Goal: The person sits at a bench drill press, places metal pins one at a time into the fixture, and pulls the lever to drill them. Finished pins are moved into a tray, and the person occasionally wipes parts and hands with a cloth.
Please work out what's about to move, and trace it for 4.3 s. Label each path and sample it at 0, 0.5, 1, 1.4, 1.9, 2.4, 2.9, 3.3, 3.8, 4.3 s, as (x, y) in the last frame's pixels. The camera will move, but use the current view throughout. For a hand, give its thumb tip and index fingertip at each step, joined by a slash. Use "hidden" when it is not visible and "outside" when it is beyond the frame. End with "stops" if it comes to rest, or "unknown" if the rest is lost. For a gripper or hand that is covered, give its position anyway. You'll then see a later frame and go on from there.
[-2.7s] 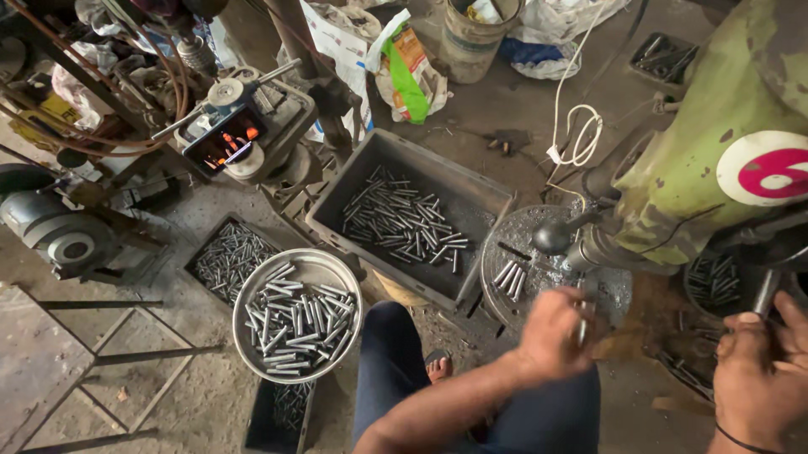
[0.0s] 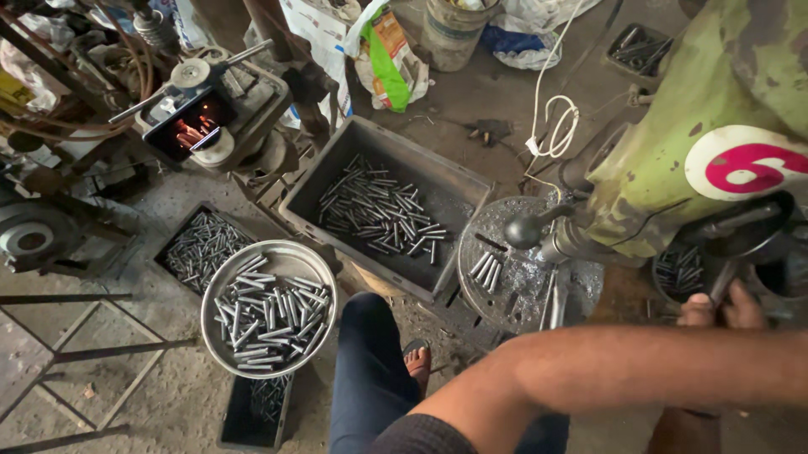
drill press feed lever with black knobs: (745, 232) (750, 242) (753, 249) (746, 235) (740, 245) (736, 231) (737, 234) (753, 237) (755, 230) (758, 229)
right hand: (698, 296)/(723, 287) (684, 297)/(713, 286) (679, 301)/(711, 289) (685, 295)/(710, 282) (690, 291)/(710, 285) (695, 295)/(711, 273) (693, 296)/(707, 281) (691, 296)/(712, 285) (702, 353)/(738, 332) (682, 334)/(687, 342)

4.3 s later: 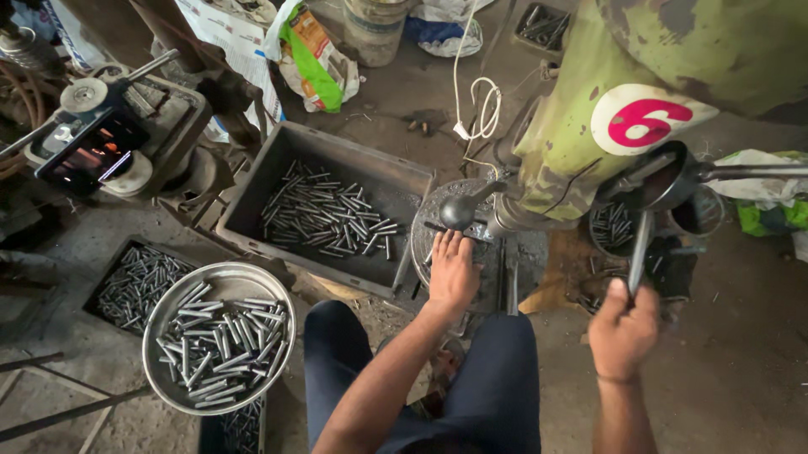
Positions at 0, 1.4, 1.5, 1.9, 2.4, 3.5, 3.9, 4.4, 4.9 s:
left hand: (479, 267)/(469, 242) (477, 267)/(468, 247) (477, 267)/(468, 247) (477, 267)/(468, 246) (457, 96)/(451, 59) (439, 54)/(430, 26) (443, 230)/(439, 206) (444, 255)/(436, 220) (377, 278)/(362, 254)
right hand: (618, 282)/(623, 289) (605, 259)/(610, 268) (604, 257)/(612, 262) (625, 308)/(639, 303) (591, 352)/(602, 342) (573, 368)/(575, 362) (602, 326)/(602, 327) (599, 318)/(603, 313) (596, 315)/(611, 297)

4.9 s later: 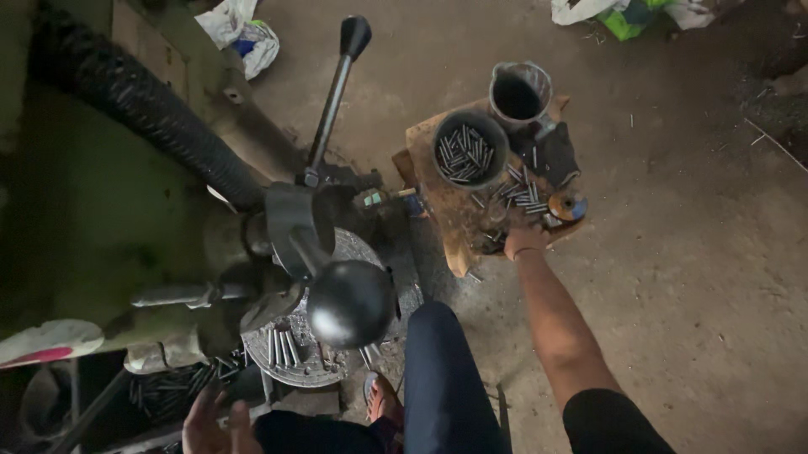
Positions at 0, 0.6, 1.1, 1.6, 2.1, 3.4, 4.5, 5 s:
T-shaped steel chuck key: hidden (506, 232) (534, 254) (531, 259) (452, 270) (386, 294) (374, 362) hidden
left hand: (240, 402)/(209, 392) (246, 406)/(223, 403) (258, 410)/(235, 404) (258, 419)/(237, 409) (300, 295)/(269, 275) (225, 376)/(181, 374) unknown
right hand: (509, 238)/(513, 211) (513, 233)/(516, 232) (535, 253)/(537, 268) (528, 260)/(533, 274) (463, 302)/(453, 293) (404, 320)/(395, 313) (375, 370)/(374, 359) (219, 396)/(219, 384)

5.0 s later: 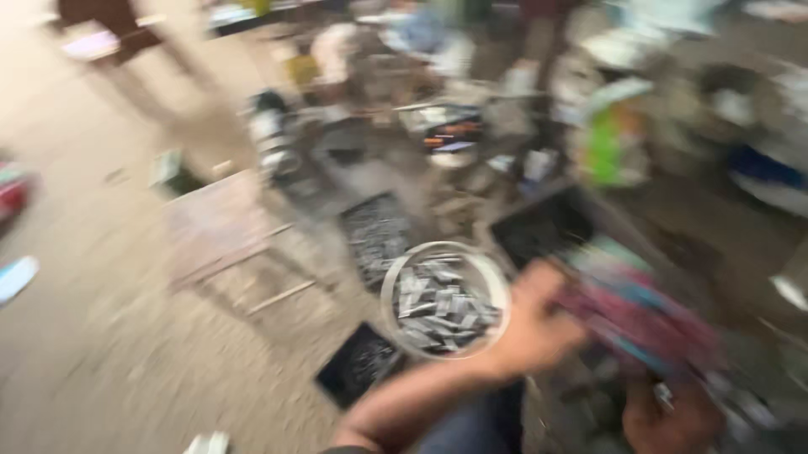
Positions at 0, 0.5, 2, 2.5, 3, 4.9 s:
maroon and blue cloth: (638, 315) (545, 301) (410, 302) (412, 290) (386, 301) outside
left hand: (588, 326)/(577, 302) (538, 312)/(536, 307) (428, 334)/(437, 332) (422, 335)/(420, 328) (402, 338)/(403, 330) (512, 27)/outside
right hand: (644, 368)/(648, 363) (545, 325)/(548, 322) (451, 277)/(447, 268) unknown

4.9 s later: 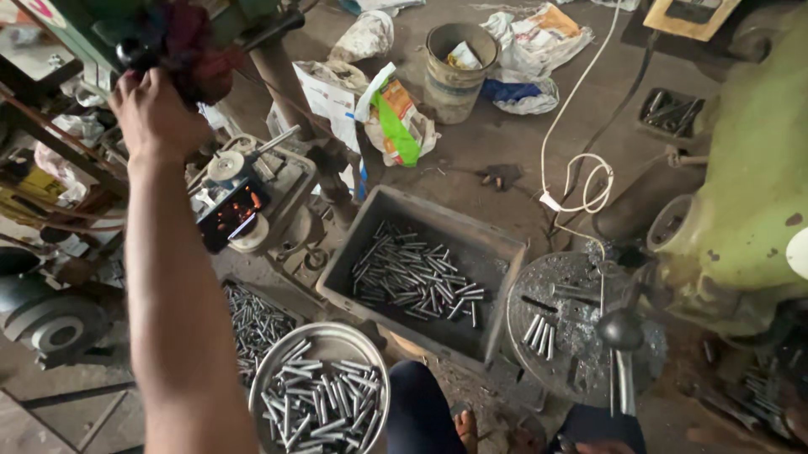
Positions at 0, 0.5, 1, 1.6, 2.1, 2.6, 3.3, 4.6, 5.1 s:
T-shaped steel chuck key: hidden (596, 452) (631, 420) (613, 350) (611, 344) (617, 345) (637, 328) (626, 333) (645, 327)
maroon and blue cloth: (192, 48) (204, 76) stops
left hand: (199, 96)/(159, 53) (187, 123)/(148, 81) (525, 322)/(530, 295) (612, 315)/(611, 300) (614, 316)/(617, 309) (622, 322)/(628, 302) (635, 328)/(647, 304) (591, 317)/(589, 288) (596, 316)/(596, 288)
right hand: (591, 438)/(586, 426) (625, 420)/(597, 403) (640, 394)/(627, 381) (631, 331)/(617, 329) (632, 325)/(619, 325) (636, 329)/(618, 326) (625, 308)/(628, 311) (635, 312)/(621, 315) (627, 324)/(639, 319)

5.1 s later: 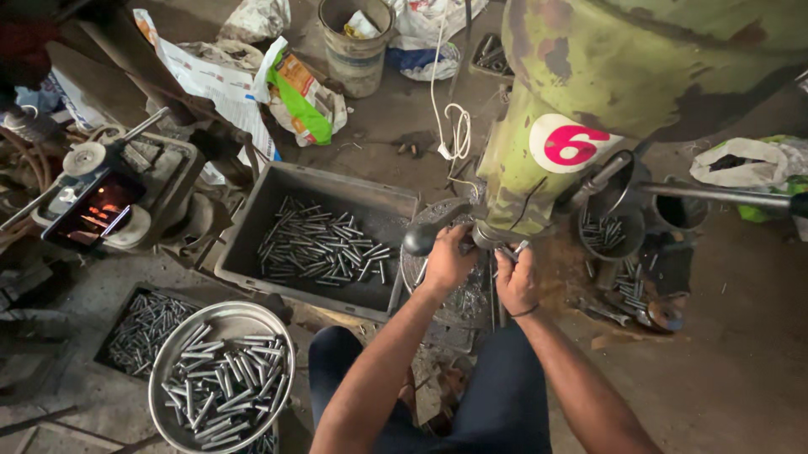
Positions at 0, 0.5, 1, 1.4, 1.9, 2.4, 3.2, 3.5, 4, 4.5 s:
left hand: (476, 250)/(473, 225) (477, 249)/(473, 226) (481, 240)/(476, 219) (485, 243)/(480, 228) (481, 242)/(479, 223) (481, 244)/(476, 231) (475, 252)/(470, 236) (478, 253)/(474, 240) stops
right hand: (498, 251)/(508, 245) (519, 243)/(517, 266) (512, 243)/(505, 252) (522, 231)/(517, 230) (510, 228)/(507, 234) (498, 230)/(493, 235) (509, 239)/(508, 239) (497, 231)/(499, 239) (508, 241)/(513, 233) (511, 236)/(509, 237)

